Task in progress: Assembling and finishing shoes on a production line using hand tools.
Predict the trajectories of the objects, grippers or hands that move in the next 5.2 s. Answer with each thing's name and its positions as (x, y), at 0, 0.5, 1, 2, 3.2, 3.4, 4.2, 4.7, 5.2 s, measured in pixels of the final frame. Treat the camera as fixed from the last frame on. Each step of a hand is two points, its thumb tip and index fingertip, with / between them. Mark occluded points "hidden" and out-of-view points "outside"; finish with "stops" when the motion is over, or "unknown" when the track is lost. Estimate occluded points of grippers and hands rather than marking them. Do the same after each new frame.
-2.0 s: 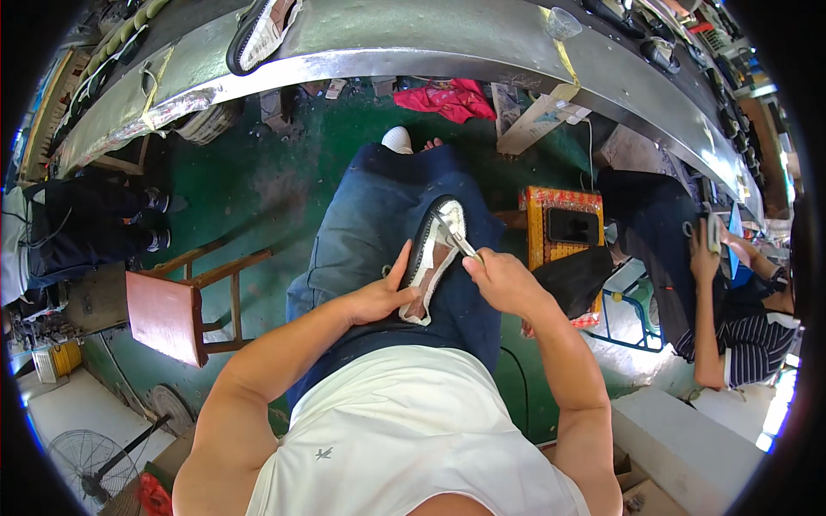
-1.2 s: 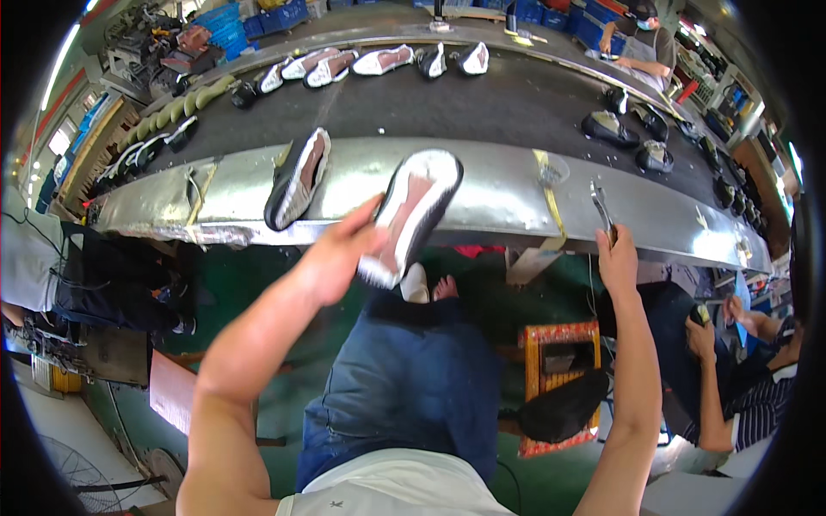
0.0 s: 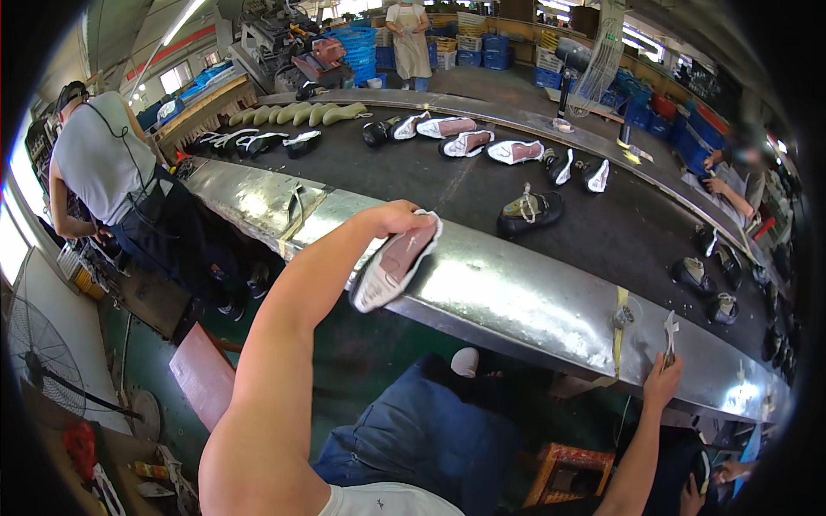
metal lasting pliers: (670, 339) (512, 455) (452, 462) (474, 463) (480, 447) (529, 436) (479, 488) (448, 491) (454, 486)
black loafer on a last: (395, 262) (420, 449) (421, 459) (426, 491) (448, 474) (450, 468) (437, 470) (444, 474) (445, 470)
left hand: (431, 226)/(421, 222) (430, 426)/(442, 398) (435, 431)/(448, 412) (412, 504)/(436, 466) (434, 490)/(450, 450) (447, 467)/(460, 440) (412, 485)/(438, 457) (415, 491)/(435, 459) (428, 451)/(446, 462)
right hand: (662, 357)/(675, 358) (496, 478)/(495, 471) (439, 483)/(435, 478) (448, 482)/(458, 468) (454, 486)/(483, 452) (476, 458)/(507, 435) (462, 510)/(467, 501) (466, 513)/(466, 496) (458, 507)/(476, 505)

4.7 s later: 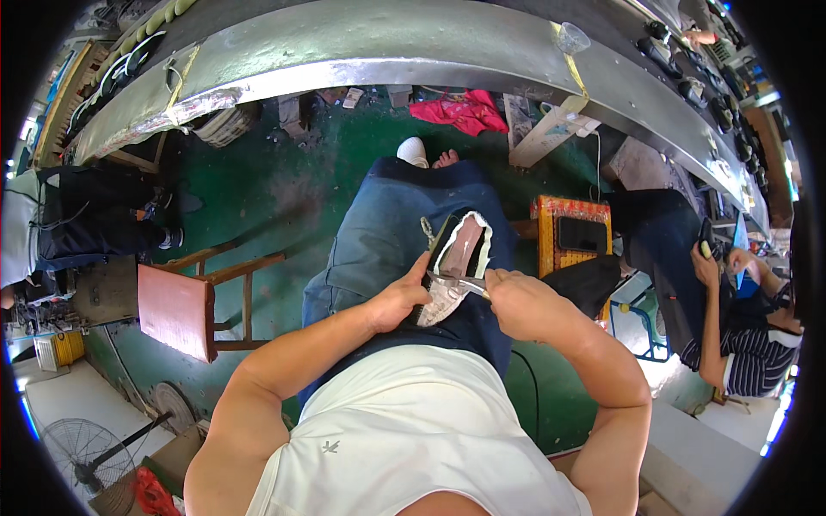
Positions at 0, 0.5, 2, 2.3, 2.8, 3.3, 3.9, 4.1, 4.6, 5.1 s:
metal lasting pliers: (467, 284) (471, 276) (475, 249) (487, 240) (465, 225) (461, 253) (458, 246) (497, 248) (513, 250) (480, 271)
black loafer on a last: (453, 267) (452, 264) (445, 249) (442, 250) (443, 246) (444, 259) (448, 239) (448, 220) (436, 246) (449, 262)
left hand: (431, 300)/(435, 255) (423, 248)/(447, 257) (438, 251)/(441, 221) (446, 250)/(449, 221) (440, 259)/(433, 234) (437, 274)/(423, 249) (434, 274)/(430, 224) (421, 257)/(417, 197) (463, 173)/(456, 186) (433, 226)/(447, 226)
right hand: (500, 305)/(490, 283) (488, 300)/(506, 293) (483, 272)/(489, 260) (493, 263)/(500, 271) (467, 235)/(478, 243) (466, 267)/(472, 275) (466, 268)/(470, 282) (497, 266)/(485, 277) (506, 279)/(502, 280) (484, 299)/(484, 298)

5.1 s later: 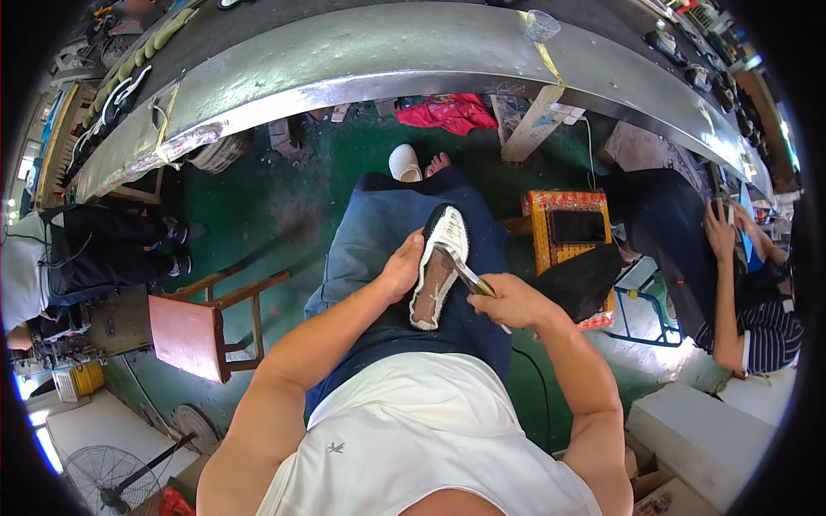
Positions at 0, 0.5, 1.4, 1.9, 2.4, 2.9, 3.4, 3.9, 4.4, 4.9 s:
metal lasting pliers: (466, 275) (463, 284) (458, 258) (450, 268) (487, 258) (464, 226) (465, 239) (457, 296) (473, 273) (455, 243)
left hand: (417, 234)/(433, 231) (420, 235)/(436, 233) (424, 246)/(430, 235) (424, 241)/(425, 235) (448, 245)/(437, 240) (450, 249)/(435, 241) (449, 252)/(431, 241) (450, 251)/(438, 240) (438, 286)/(411, 240) (434, 315)/(408, 252)
right hand: (473, 303)/(474, 301) (465, 310)/(467, 312) (483, 288)/(495, 282) (448, 290)/(456, 292) (503, 288)/(507, 287) (473, 256)/(488, 258) (470, 252)/(478, 267) (472, 317)/(486, 310) (484, 298)/(491, 299) (461, 260)/(473, 275)

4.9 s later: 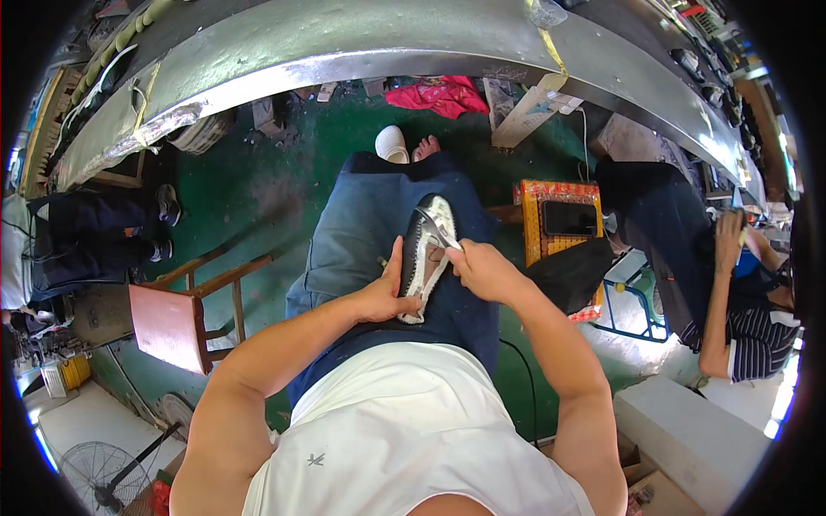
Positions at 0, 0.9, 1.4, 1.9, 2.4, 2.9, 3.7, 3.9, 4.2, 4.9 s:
metal lasting pliers: (441, 233) (598, 46) (585, 46) (588, 53) (588, 60) (578, 55) (565, 43) (554, 36) (556, 32) (425, 240)
black loafer on a last: (426, 258) (368, 40) outside outside stops
black loafer on a last: hidden outside outside outside outside outside outside outside (247, 36) (252, 95)
black loafer on a last: hidden outside outside outside outside outside outside outside (215, 35) (199, 50)
left hand: (419, 307)/(392, 241) (396, 23)/(377, 28) outside outside outside outside outside outside (218, 91)/(203, 78) (272, 50)/(286, 34)
right hand: (448, 252)/(459, 267) (600, 64)/(612, 65) (593, 61)/(608, 58) (591, 66)/(607, 62) (591, 70)/(604, 62) (581, 69)/(597, 59) (568, 57)/(584, 51) (560, 51)/(578, 47) (553, 50)/(574, 44) (412, 273)/(409, 260)

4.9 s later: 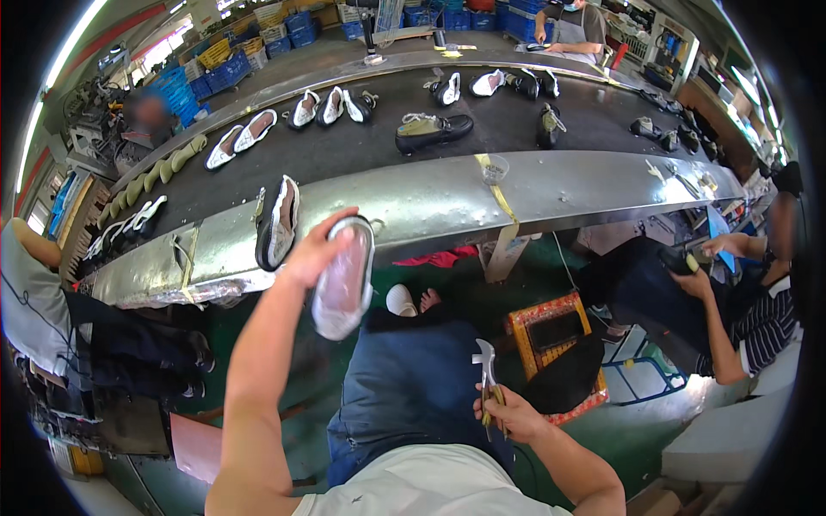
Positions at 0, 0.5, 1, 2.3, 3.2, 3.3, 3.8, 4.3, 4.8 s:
metal lasting pliers: (488, 374) (453, 391) (442, 384) (445, 367) (452, 374) (458, 372) (459, 357) (463, 362) (437, 376)
black loafer on a last: (343, 277) (414, 392) (413, 392) (427, 390) (429, 388) (428, 388) (437, 407) (436, 408) (438, 394)
left hand: (353, 238)/(354, 219) (415, 374)/(410, 342) (412, 363)/(410, 340) (423, 382)/(425, 333) (415, 368)/(430, 334) (430, 364)/(434, 336) (445, 428)/(432, 375) (434, 430)/(434, 373) (430, 413)/(422, 360)
right hand: (483, 401)/(477, 392) (459, 421)/(455, 413) (445, 403)/(447, 406) (460, 381)/(466, 376) (455, 390)/(453, 391) (464, 391)/(460, 391) (451, 387)/(450, 371) (448, 389)/(448, 375) (442, 418)/(444, 369)

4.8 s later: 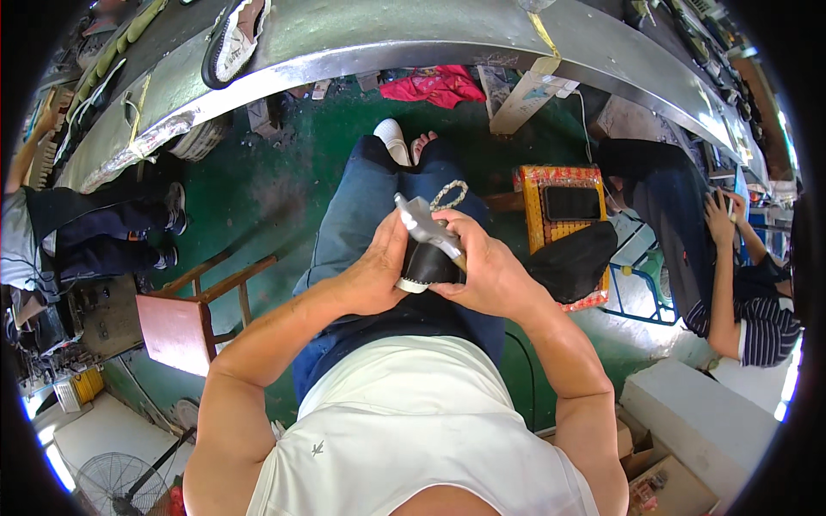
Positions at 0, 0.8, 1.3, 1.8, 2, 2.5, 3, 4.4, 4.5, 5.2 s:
metal lasting pliers: (431, 231) (501, 246) (459, 279) (460, 274) (460, 271) (469, 267) (439, 273) (450, 223) (454, 225) (449, 257)
black loafer on a last: (431, 255) (407, 264) (426, 267) (432, 266) (435, 266) (443, 258) (427, 250) stops
left hand: (415, 280)/(413, 206) (438, 250)/(430, 221) (403, 255)/(390, 269) (414, 262)/(400, 275) (420, 265)/(404, 276) (429, 274)/(417, 276) (415, 250)/(410, 221) (422, 260)/(434, 231) (422, 263)/(431, 228) (419, 262)/(405, 215)
right hand: (432, 290)/(442, 222) (492, 282)/(489, 264) (467, 299)/(458, 302) (470, 298)/(459, 298) (458, 301)/(456, 300) (487, 301)/(492, 288) (439, 301)/(451, 294) (456, 236)/(470, 254) (457, 235)/(467, 257) (456, 276)/(462, 275)

